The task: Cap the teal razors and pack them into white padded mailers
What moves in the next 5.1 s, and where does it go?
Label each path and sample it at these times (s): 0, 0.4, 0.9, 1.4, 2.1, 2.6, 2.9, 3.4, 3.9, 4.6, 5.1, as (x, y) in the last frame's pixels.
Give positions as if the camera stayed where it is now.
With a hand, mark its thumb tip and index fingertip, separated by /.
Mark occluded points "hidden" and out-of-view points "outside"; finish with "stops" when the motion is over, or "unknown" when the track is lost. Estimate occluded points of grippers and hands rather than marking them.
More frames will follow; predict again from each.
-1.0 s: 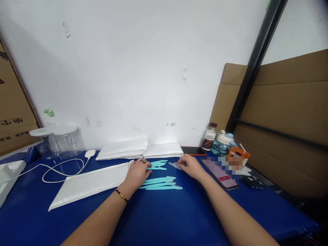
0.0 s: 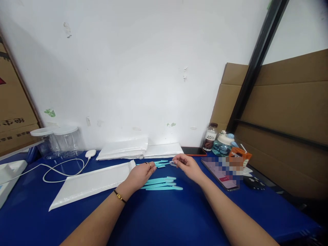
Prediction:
teal razor: (158, 165) (161, 168) (163, 197) stops
teal razor: hidden hidden (156, 166) (156, 167) (159, 165) (160, 166) (160, 166) (162, 169) (162, 169) (160, 179) (160, 179)
clear razor cap: hidden hidden (185, 169) (178, 173) (172, 164) (172, 164) (171, 164) (169, 168) (170, 166) hidden hidden
clear razor cap: hidden hidden hidden hidden hidden hidden hidden hidden hidden (174, 164) (171, 171)
left hand: (155, 167)/(152, 173) (159, 170)/(155, 177) (150, 169)/(151, 167) (150, 168)/(152, 168) (154, 165)/(153, 167) (157, 168)/(150, 175) (156, 169)/(149, 176) (158, 172)/(153, 178) (155, 172)/(151, 179) (152, 172)/(152, 172) (151, 170)/(151, 172)
right hand: (175, 161)/(174, 162) (171, 167)/(170, 168) (188, 168)/(186, 167) (182, 177)/(179, 175) (174, 163)/(173, 164) (175, 163)/(173, 162) (174, 164)/(172, 163) (171, 168)/(169, 167) (173, 167)/(170, 167) (176, 165)/(175, 166) (175, 172)/(174, 172)

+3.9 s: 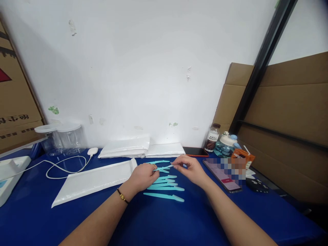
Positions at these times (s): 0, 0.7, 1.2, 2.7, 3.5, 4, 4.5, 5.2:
teal razor: (163, 168) (162, 178) (162, 178) hidden hidden hidden hidden hidden
teal razor: hidden (161, 168) (162, 171) (161, 178) stops
teal razor: hidden hidden hidden hidden hidden (149, 165) (157, 168) (160, 169)
clear razor cap: hidden (175, 164) (172, 171) hidden hidden hidden hidden hidden
left hand: (157, 171)/(152, 179) (153, 171)/(153, 171) (153, 169)/(152, 171) (153, 170)/(152, 171) (154, 172)/(153, 173) (148, 165)/(147, 163) (149, 167)/(149, 169) (152, 169)/(152, 171)
right hand: (175, 166)/(172, 166) (178, 165)/(177, 166) (176, 172)/(176, 172) (182, 163)/(181, 164) (174, 171)/(173, 173) (187, 161)/(185, 161) (174, 167)/(174, 166) (171, 170)/(170, 171)

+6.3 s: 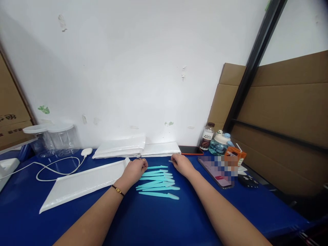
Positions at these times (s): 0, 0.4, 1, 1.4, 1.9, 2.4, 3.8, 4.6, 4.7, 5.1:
white padded mailer: (85, 184) (85, 184) (85, 184) (85, 184) (85, 184) (85, 184) (97, 187) (156, 207) (155, 207) (153, 203)
bunch of teal razors: hidden hidden (158, 183) (165, 182) (167, 168) (170, 190) (195, 178) (177, 153) (177, 154) (184, 155)
left hand: (145, 168)/(146, 169) (144, 167)/(147, 168) (149, 169)/(151, 170) (160, 197)/(161, 174) (163, 177)/(162, 171) unknown
right hand: (175, 162)/(171, 162) (172, 164)/(168, 165) (169, 169)/(165, 170) (174, 161)/(171, 160) (172, 156)/(167, 156) (161, 170)/(156, 170) (194, 163)/(186, 171) (162, 155)/(163, 157) (159, 162)/(160, 158) (173, 163)/(163, 153)

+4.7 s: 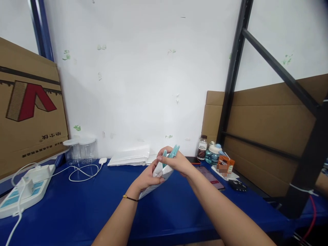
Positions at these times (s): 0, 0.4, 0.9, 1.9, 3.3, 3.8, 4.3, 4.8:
white padded mailer: (156, 179) (155, 175) (153, 176) (164, 156) (163, 187) (173, 154) (162, 156) (164, 154)
bunch of teal razors: (171, 155) (174, 155) (159, 151) hidden hidden hidden hidden hidden
left hand: (165, 179)/(165, 158) (159, 178)/(163, 159) (155, 175)/(164, 167) (158, 153)/(158, 152) (156, 203)/(161, 200) (142, 203)/(144, 194) (142, 206)/(145, 197) (140, 204)/(141, 193)
right hand: (158, 158)/(159, 157) (165, 157)/(161, 153) (161, 151)/(159, 151) (172, 154)/(169, 155) (172, 199)/(166, 196) (184, 151)/(185, 149) (170, 151)/(172, 147) (146, 151)/(145, 151)

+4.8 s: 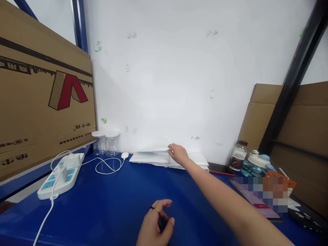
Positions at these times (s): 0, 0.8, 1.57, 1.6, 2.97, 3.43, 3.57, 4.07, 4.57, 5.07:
white padded mailer: (152, 150) (183, 182) (163, 164) (159, 164) (126, 185) stops
bunch of teal razors: hidden hidden (197, 186) (196, 186) (194, 195) (196, 199) (196, 199) hidden hidden hidden
teal razor: hidden hidden hidden hidden hidden hidden (199, 181) (187, 176) (190, 174) (190, 174)
teal razor: hidden hidden hidden hidden hidden hidden hidden (193, 190) (192, 181) (186, 178)
left hand: (173, 218)/(171, 203) (176, 175)/(177, 163) (163, 156)/(157, 151) (158, 156)/(153, 152) (167, 172)/(159, 164) (191, 186)/(191, 189) (188, 184)/(188, 187) (179, 177)/(180, 173) (187, 180)/(187, 184) (182, 179)/(182, 176)
right hand: (171, 150)/(169, 150) (203, 192)/(196, 189) (207, 175)/(209, 185) (209, 175)/(211, 186) (207, 188)/(202, 186) (205, 188)/(204, 187) (204, 188)/(203, 187) (206, 183)/(205, 183) (202, 183)/(203, 184) (207, 186)/(208, 187)

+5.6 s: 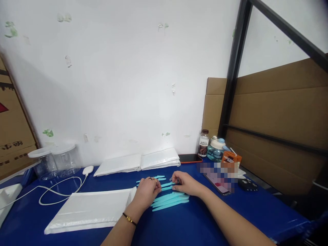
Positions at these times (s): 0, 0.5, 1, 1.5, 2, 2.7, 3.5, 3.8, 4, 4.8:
teal razor: (166, 184) (156, 181) (160, 180) (160, 180) hidden hidden hidden hidden hidden hidden
teal razor: (165, 189) (165, 189) (165, 186) (155, 184) hidden hidden hidden hidden hidden hidden
teal razor: hidden (165, 197) (165, 197) (165, 197) (167, 187) (155, 184) (155, 184) hidden hidden hidden
teal razor: hidden hidden hidden hidden (163, 196) (166, 192) (152, 186) (156, 187) hidden hidden
teal razor: hidden hidden hidden hidden hidden (170, 200) (170, 200) (168, 200) (170, 196) (157, 186)
teal razor: hidden hidden hidden hidden hidden hidden (168, 203) (168, 203) (168, 201) (170, 194)
left hand: (159, 189)/(160, 191) (147, 180)/(149, 178) (158, 186)/(158, 188) (151, 183)/(150, 182) (160, 188)/(160, 191) (160, 191)/(160, 191) (143, 180)/(144, 181) (154, 185)/(154, 184) (165, 196)/(165, 197) (162, 192)/(162, 189)
right hand: (174, 189)/(173, 185) (180, 176)/(179, 176) (174, 186)/(174, 184) (178, 190)/(180, 187) (173, 187)/(176, 187) (174, 192)/(174, 190) (178, 179)/(179, 178) (182, 201)/(183, 197) (178, 197)/(180, 195) (180, 194)/(180, 192)

